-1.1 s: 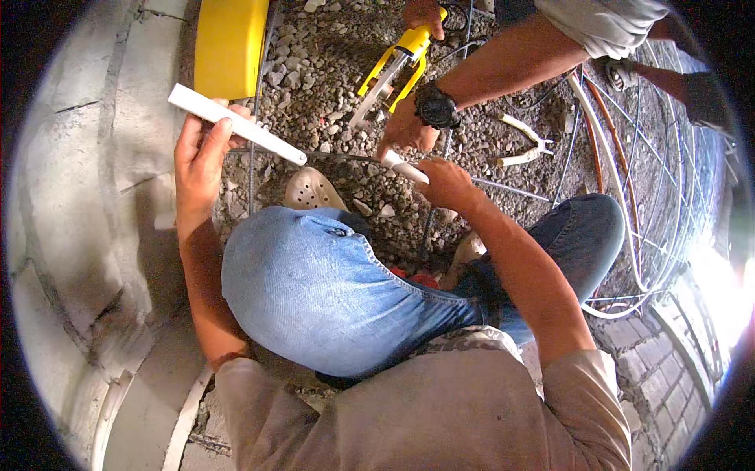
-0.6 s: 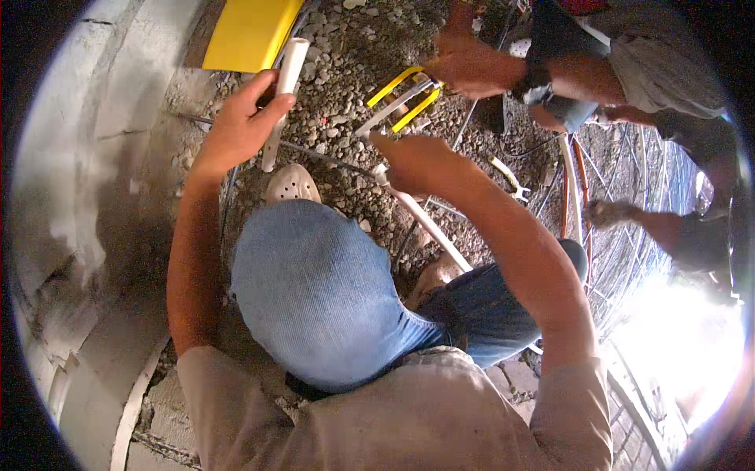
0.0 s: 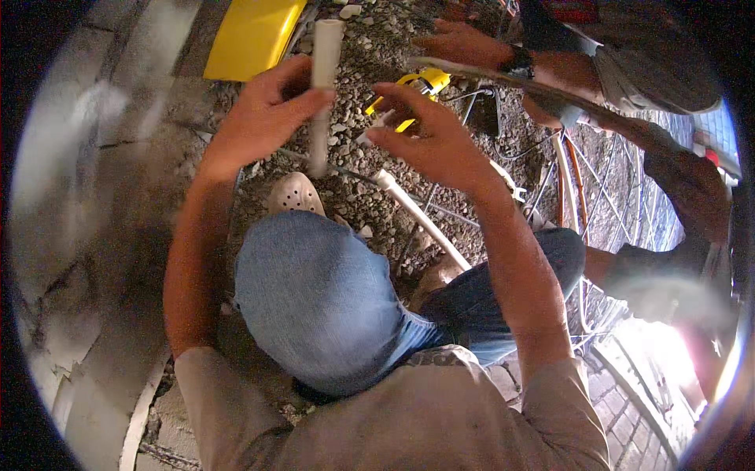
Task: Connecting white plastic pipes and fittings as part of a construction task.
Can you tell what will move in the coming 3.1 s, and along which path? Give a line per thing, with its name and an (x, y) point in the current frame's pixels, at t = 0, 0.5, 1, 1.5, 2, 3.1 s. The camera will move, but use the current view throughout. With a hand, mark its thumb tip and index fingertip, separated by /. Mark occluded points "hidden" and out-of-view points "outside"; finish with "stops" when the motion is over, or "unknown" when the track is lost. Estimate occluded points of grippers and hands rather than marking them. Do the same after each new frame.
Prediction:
short white plastic pipe: (323, 94) (459, 149) (481, 192) (488, 206) hidden (493, 229)
left hand: (331, 95)/(329, 71) (367, 73)/(388, 58) (435, 74)/(454, 63) (435, 73)/(444, 69) (418, 65)/(431, 64) (409, 61)/(416, 56)
right hand: (372, 136)/(376, 94) (458, 182)/(461, 165) (486, 210)/(489, 193) (492, 226)/(493, 201) (498, 235)/(497, 214) (501, 241)/(498, 219)

